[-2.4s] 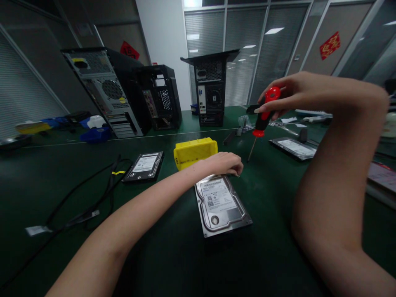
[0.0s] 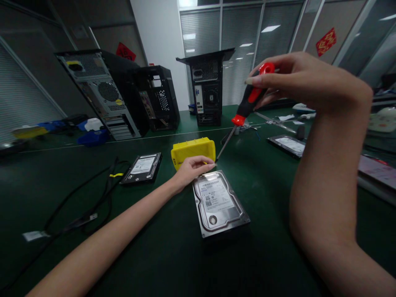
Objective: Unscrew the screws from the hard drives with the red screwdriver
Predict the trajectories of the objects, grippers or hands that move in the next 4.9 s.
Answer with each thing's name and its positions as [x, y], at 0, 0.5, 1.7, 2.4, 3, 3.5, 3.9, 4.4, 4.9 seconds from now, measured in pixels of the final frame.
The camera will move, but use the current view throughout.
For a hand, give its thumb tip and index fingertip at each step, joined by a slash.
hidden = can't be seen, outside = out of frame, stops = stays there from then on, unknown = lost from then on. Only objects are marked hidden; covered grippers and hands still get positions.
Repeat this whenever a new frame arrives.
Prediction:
red and black screwdriver: [244, 111] [243, 111] [228, 126] [226, 128] stops
left hand: [214, 167]/[215, 166] [215, 168]/[215, 167] [224, 171]/[222, 171] [223, 171]/[222, 171] [221, 172]/[222, 171] [218, 166]/[223, 160] stops
right hand: [249, 86]/[249, 90] [248, 86]/[247, 90] [221, 117]/[225, 114] [217, 118]/[221, 115] [213, 121]/[218, 116] [207, 120]/[213, 112] [208, 116]/[217, 113] [207, 119]/[216, 116] [208, 119]/[218, 116]

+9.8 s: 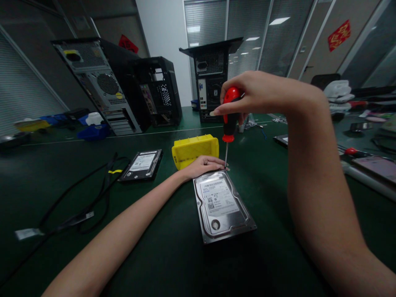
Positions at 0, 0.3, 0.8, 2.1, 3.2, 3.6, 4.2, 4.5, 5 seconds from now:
right hand: [215, 116]/[226, 111] [215, 116]/[225, 112] [212, 118]/[218, 109] [214, 108]/[226, 105] stops

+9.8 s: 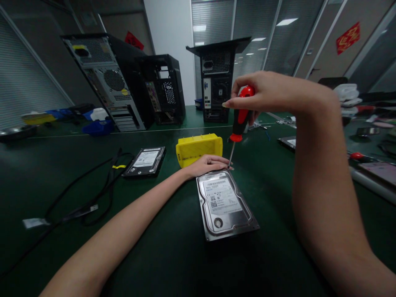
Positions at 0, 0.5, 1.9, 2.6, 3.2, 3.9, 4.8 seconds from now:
left hand: [226, 167]/[231, 164] [226, 171]/[232, 163] [226, 169]/[230, 158] [226, 168]/[230, 159] [222, 155]/[231, 160] [222, 151]/[226, 166] [225, 159]/[231, 171]
right hand: [225, 108]/[234, 107] [227, 98]/[229, 105] [222, 112]/[225, 108] [230, 110]/[229, 106] [234, 103]/[236, 109] [232, 99]/[234, 105] [227, 110]/[232, 107]

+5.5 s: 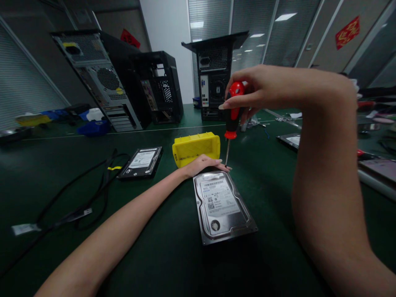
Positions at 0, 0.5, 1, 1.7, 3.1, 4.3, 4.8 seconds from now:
left hand: [221, 162]/[229, 172] [221, 162]/[229, 171] [221, 162]/[229, 171] [218, 155]/[223, 167] [221, 156]/[220, 162] [224, 163]/[232, 163] [221, 165]/[228, 162]
right hand: [222, 109]/[228, 105] [222, 115]/[226, 105] [220, 100]/[219, 98] [223, 107]/[220, 103] [218, 108]/[220, 103] [221, 108]/[222, 103] [222, 108]/[223, 104]

